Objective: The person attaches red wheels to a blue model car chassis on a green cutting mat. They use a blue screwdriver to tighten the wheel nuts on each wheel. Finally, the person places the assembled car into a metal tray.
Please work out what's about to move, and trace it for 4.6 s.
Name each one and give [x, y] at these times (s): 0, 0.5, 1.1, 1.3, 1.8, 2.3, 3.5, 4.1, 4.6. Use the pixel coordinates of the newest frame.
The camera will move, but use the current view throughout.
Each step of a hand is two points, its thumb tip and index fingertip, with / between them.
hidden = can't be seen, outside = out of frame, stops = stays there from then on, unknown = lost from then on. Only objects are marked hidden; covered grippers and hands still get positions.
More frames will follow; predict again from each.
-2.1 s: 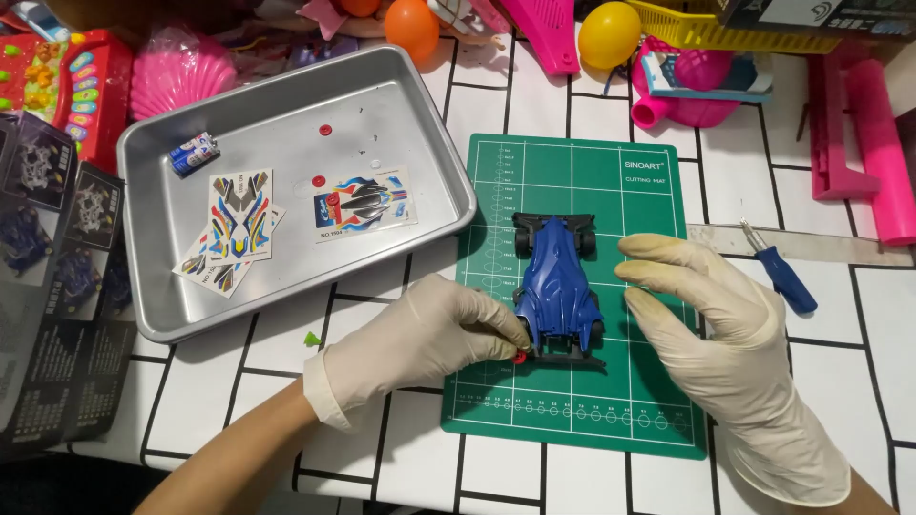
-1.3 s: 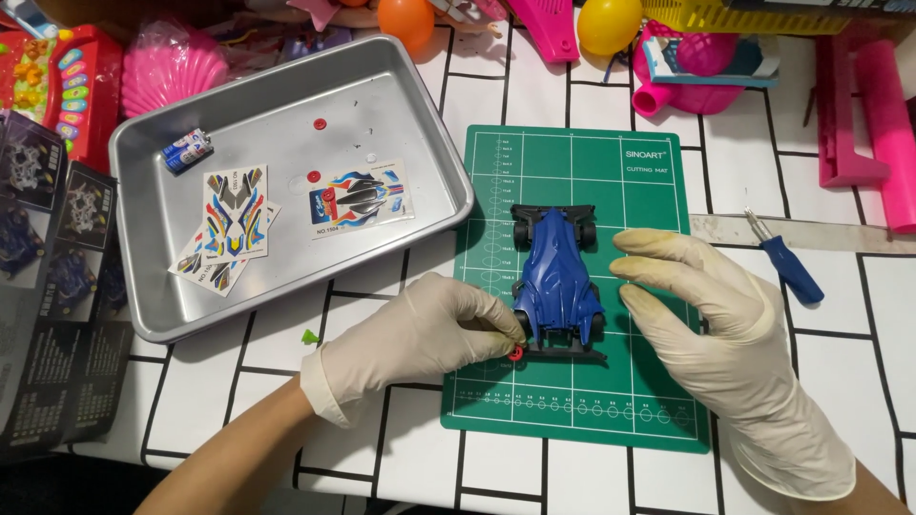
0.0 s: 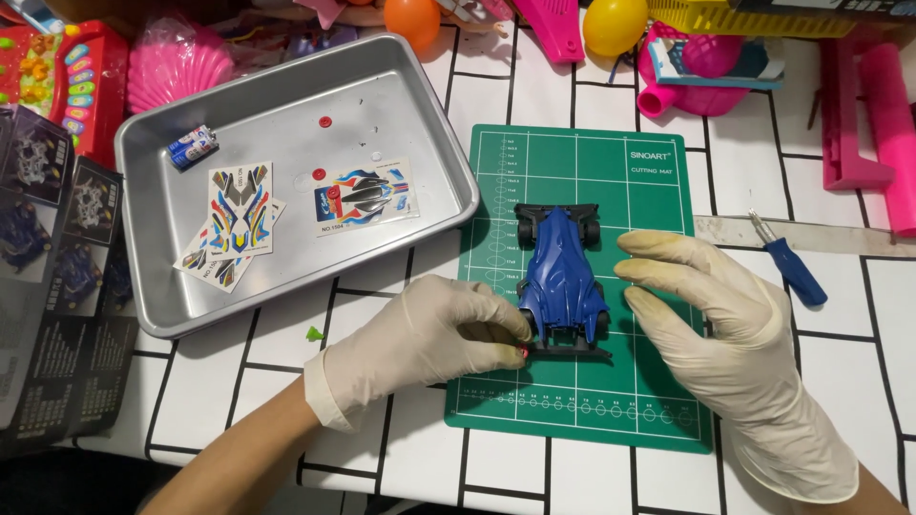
small red roller wheel: [319, 173] [319, 173] [416, 230] [456, 253] [580, 325] [593, 329] [608, 354] stops
left hand: [518, 366]/[528, 339] [512, 364]/[533, 338] [326, 177]/[323, 164] [331, 177]/[320, 151] [574, 319]/[593, 266] [576, 321]/[587, 273] [573, 327]/[581, 296] [559, 305]/[569, 280] [327, 207]/[326, 189]
right hand: [630, 285]/[621, 272] [631, 284]/[621, 272] [635, 282]/[626, 272] [636, 281]/[628, 267] [578, 339]/[617, 294] [591, 325]/[610, 298] [611, 364]/[614, 350] [612, 370]/[625, 343] [627, 319]/[629, 293]

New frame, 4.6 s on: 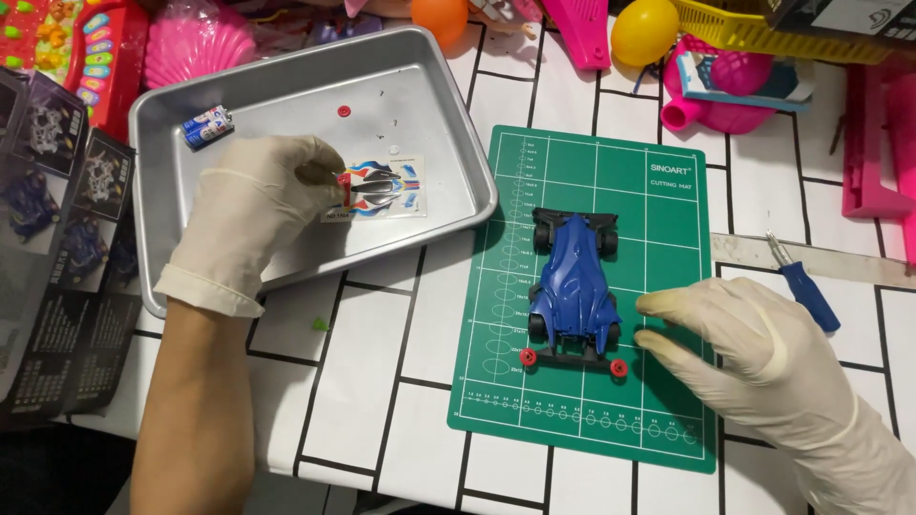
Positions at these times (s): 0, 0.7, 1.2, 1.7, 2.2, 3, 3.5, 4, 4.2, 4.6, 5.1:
small red roller wheel: [343, 179] [448, 204] [585, 354] [626, 302] [629, 214] [621, 220] stops
small red roller wheel: [343, 110] [343, 110] [343, 110] [343, 110] [343, 110] [343, 110] [343, 110] [420, 151] [448, 166] [530, 210] [598, 284]
left hand: [341, 197]/[341, 179] [444, 208]/[448, 173] [585, 356]/[595, 312] [567, 316]/[582, 290] [534, 311]/[588, 289] [534, 312]/[587, 290] [490, 231]/[548, 208] [344, 111]/[354, 90] [335, 104]/[348, 88] [531, 209]/[541, 168] [587, 281]/[598, 235]
right hand: [641, 333]/[644, 306] [638, 320]/[651, 301] [586, 367]/[608, 347] [621, 299]/[637, 292] [626, 220]/[632, 203] [625, 219]/[622, 209] [659, 207]/[644, 192] [666, 205]/[658, 191] [670, 204]/[661, 190] [655, 241]/[668, 233] [601, 279]/[611, 276]

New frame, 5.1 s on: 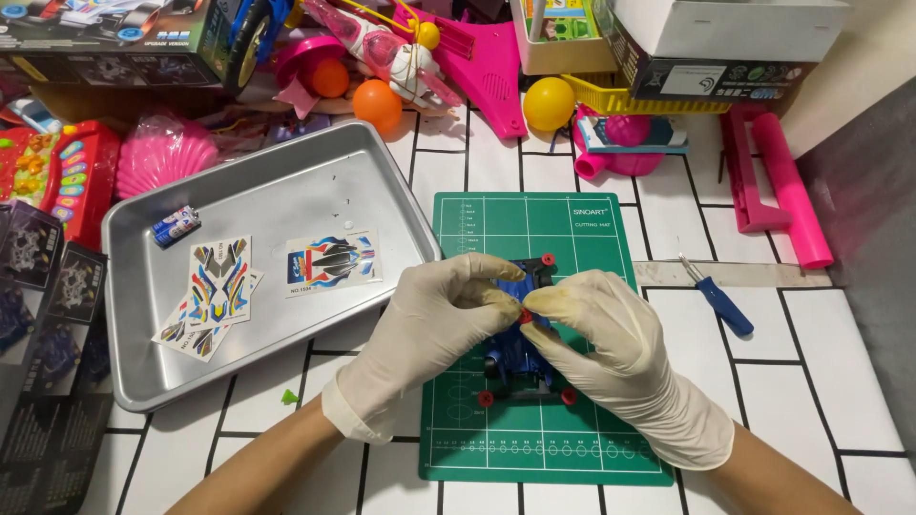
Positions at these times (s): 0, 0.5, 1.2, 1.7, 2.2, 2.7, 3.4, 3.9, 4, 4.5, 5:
small red roller wheel: [525, 316] [495, 265] [472, 263] stops
blue screwdriver: [719, 299] [719, 299] [719, 299] [719, 299] [719, 299] [719, 299] [719, 299] [715, 292] [715, 293] [714, 293] [712, 271]
left hand: [517, 315]/[523, 274] [494, 347]/[519, 326] [503, 361]/[526, 337] [501, 361]/[522, 336] [500, 363]/[523, 337] [490, 365]/[525, 336] [481, 316]/[474, 288] [321, 205]/[336, 184] [318, 211]/[336, 184] [333, 208]/[347, 191] [394, 249]/[407, 163]
right hand: [523, 311]/[528, 307] [500, 273]/[495, 241] [481, 270]/[468, 243] [479, 259]/[468, 246] [484, 261]/[472, 250] [488, 252]/[472, 239] [710, 265]/[717, 246] [708, 315]/[719, 281] [709, 317]/[716, 283] [710, 316]/[707, 276] [713, 277]/[713, 257]

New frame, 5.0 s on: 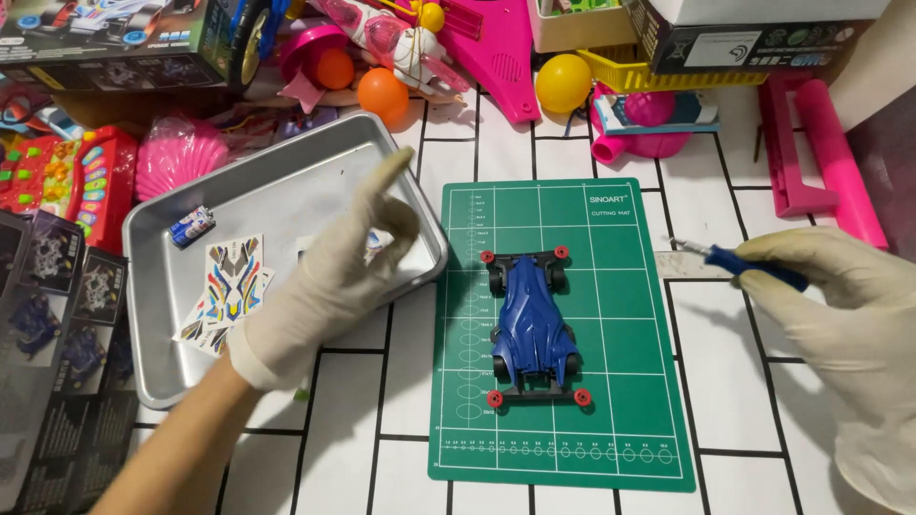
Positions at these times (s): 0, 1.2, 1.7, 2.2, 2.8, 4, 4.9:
blue screwdriver: [737, 263] [595, 356] [594, 345] [607, 359] [621, 373] [516, 388] [507, 389]
tiny metal screw: hidden [516, 357] [517, 352] [516, 351] [523, 357] [484, 392] [482, 391]
left hand: [396, 244]/[403, 156] [508, 347]/[515, 270] [503, 338]/[512, 281] [509, 344]/[508, 269] [517, 351]/[511, 270] [477, 421]/[473, 368] [493, 427]/[481, 384]
right hand: [739, 269]/[739, 246] [602, 361]/[601, 360] [606, 341]/[609, 329] [603, 367]/[626, 337] [611, 393]/[612, 368] [528, 400]/[515, 366] [517, 400]/[504, 372]

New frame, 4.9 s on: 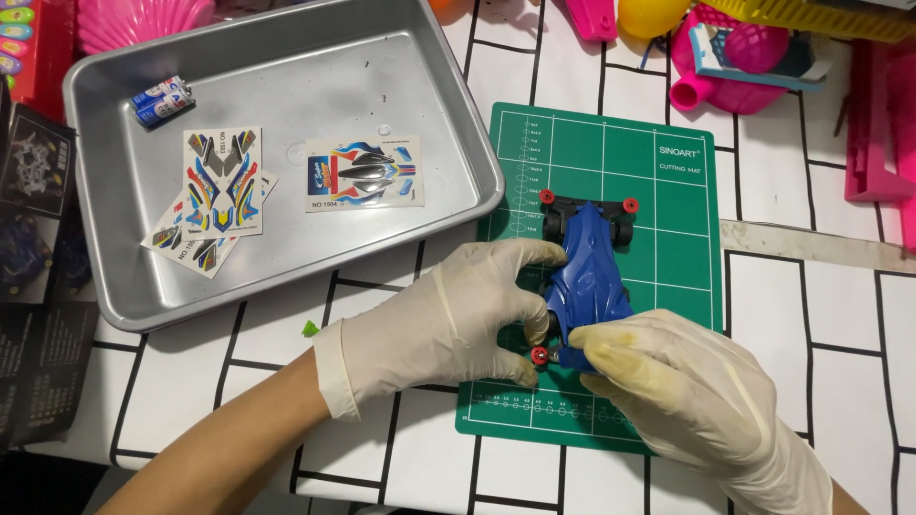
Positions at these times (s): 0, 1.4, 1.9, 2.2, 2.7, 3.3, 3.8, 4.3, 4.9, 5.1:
left hand: [533, 391]/[526, 345] [528, 372]/[526, 346] [535, 382]/[527, 345] [534, 379]/[531, 345] [533, 376]/[532, 347] [535, 382]/[536, 346] [533, 361]/[538, 351] stops
right hand: [578, 370]/[581, 341] [581, 375]/[578, 356] [573, 369]/[576, 361] [565, 375]/[572, 361] [573, 373]/[574, 356] stops

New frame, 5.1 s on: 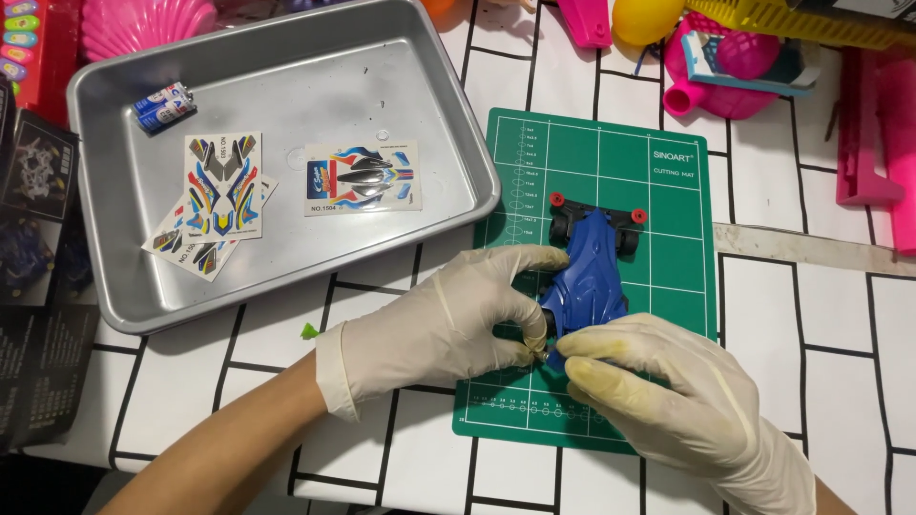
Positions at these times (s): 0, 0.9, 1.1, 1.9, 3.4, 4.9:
blue screwdriver: [557, 360] [579, 364] [659, 343] [762, 301] [652, 354] [674, 347]
tiny metal screw: [382, 104] [382, 104] [382, 104] hidden [593, 327] [600, 321]
left hand: [532, 358]/[533, 354] [531, 361]/[535, 357] [518, 336]/[533, 329] [379, 90]/[395, 87] [576, 339]/[579, 293] [583, 331]/[578, 295]
right hand: [570, 378]/[574, 357] [578, 373]/[595, 346] [646, 358]/[701, 297] [750, 309]/[824, 257] [651, 370]/[650, 332] [668, 360]/[717, 336]

